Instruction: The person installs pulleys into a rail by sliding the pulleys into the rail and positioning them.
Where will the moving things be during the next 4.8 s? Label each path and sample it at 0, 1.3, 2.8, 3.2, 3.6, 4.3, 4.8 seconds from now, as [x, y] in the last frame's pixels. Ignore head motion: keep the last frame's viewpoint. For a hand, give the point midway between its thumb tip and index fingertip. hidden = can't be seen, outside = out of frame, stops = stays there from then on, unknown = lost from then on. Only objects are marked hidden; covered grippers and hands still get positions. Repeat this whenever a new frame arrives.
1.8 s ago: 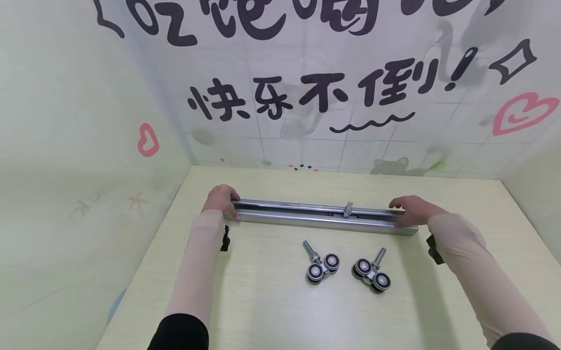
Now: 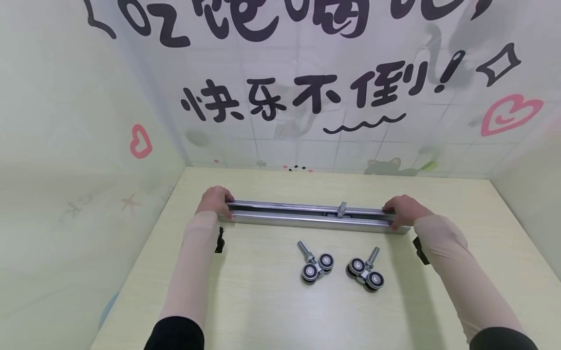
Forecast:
four-wheel metal pulley with bolt: [342, 211] [342, 211] [341, 212] [344, 213] [350, 214] [366, 215] [379, 215]
right hand: [380, 219] [344, 205] [338, 205] [341, 206] [348, 206] [367, 206] [378, 207]

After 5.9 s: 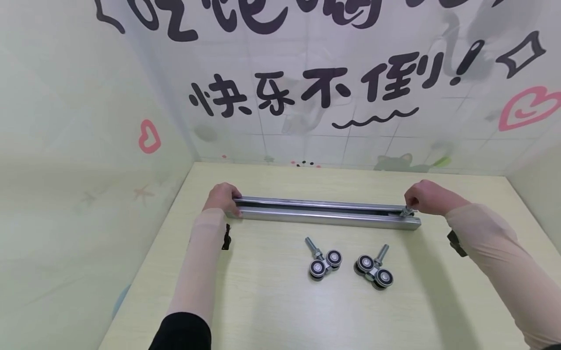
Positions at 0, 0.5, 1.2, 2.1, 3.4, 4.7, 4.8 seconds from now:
left hand: [234, 206] [233, 206] [233, 206] [234, 208] [302, 238] stops
right hand: [406, 206] [399, 205] [395, 217] stops

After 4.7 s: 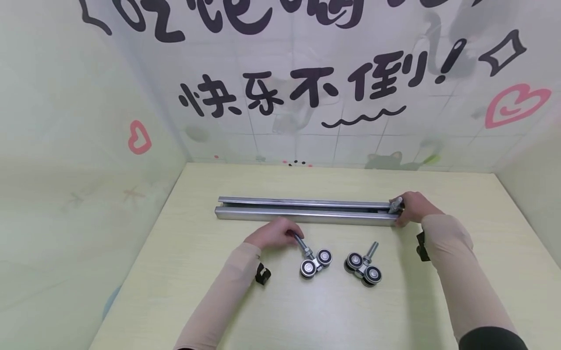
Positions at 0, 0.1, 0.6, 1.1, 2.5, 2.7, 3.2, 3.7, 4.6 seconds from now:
four-wheel metal pulley with bolt: [314, 261] [313, 260] [314, 262] [313, 258] [322, 270] [323, 270] [324, 270] [324, 269] [319, 264]
left hand: [292, 241] [292, 241] [293, 240] [293, 238] [320, 262] [323, 263] [320, 264] [319, 262] [311, 254]

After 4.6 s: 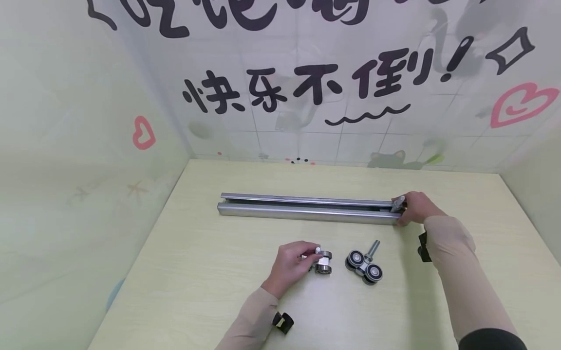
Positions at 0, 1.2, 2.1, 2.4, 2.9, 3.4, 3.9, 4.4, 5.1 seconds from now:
four-wheel metal pulley with bolt: [321, 262] [320, 261] [304, 246] [292, 240] [269, 233] [251, 230] [236, 232] [221, 231] [207, 226]
left hand: [313, 252] [311, 257] [293, 239] [280, 232] [256, 225] [237, 222] [221, 221] [206, 221] [190, 215]

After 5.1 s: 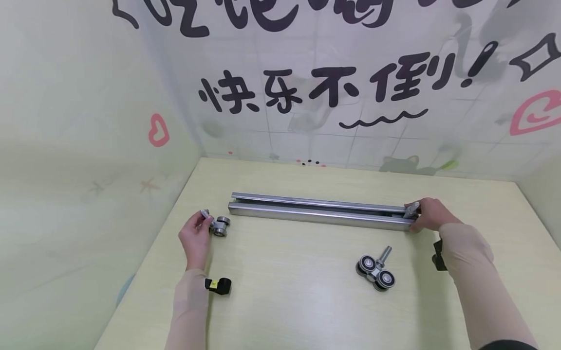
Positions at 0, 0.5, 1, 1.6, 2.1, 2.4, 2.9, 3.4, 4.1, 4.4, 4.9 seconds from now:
four-wheel metal pulley with bolt: [218, 225] [213, 214] [214, 207] [220, 202] [222, 201] [223, 200] [225, 201] [227, 198] [235, 198] [239, 197] [243, 197]
left hand: [202, 213] [196, 203] [199, 195] [205, 189] [208, 188] [209, 188] [214, 190] [219, 191] [228, 191] [233, 192] [236, 193]

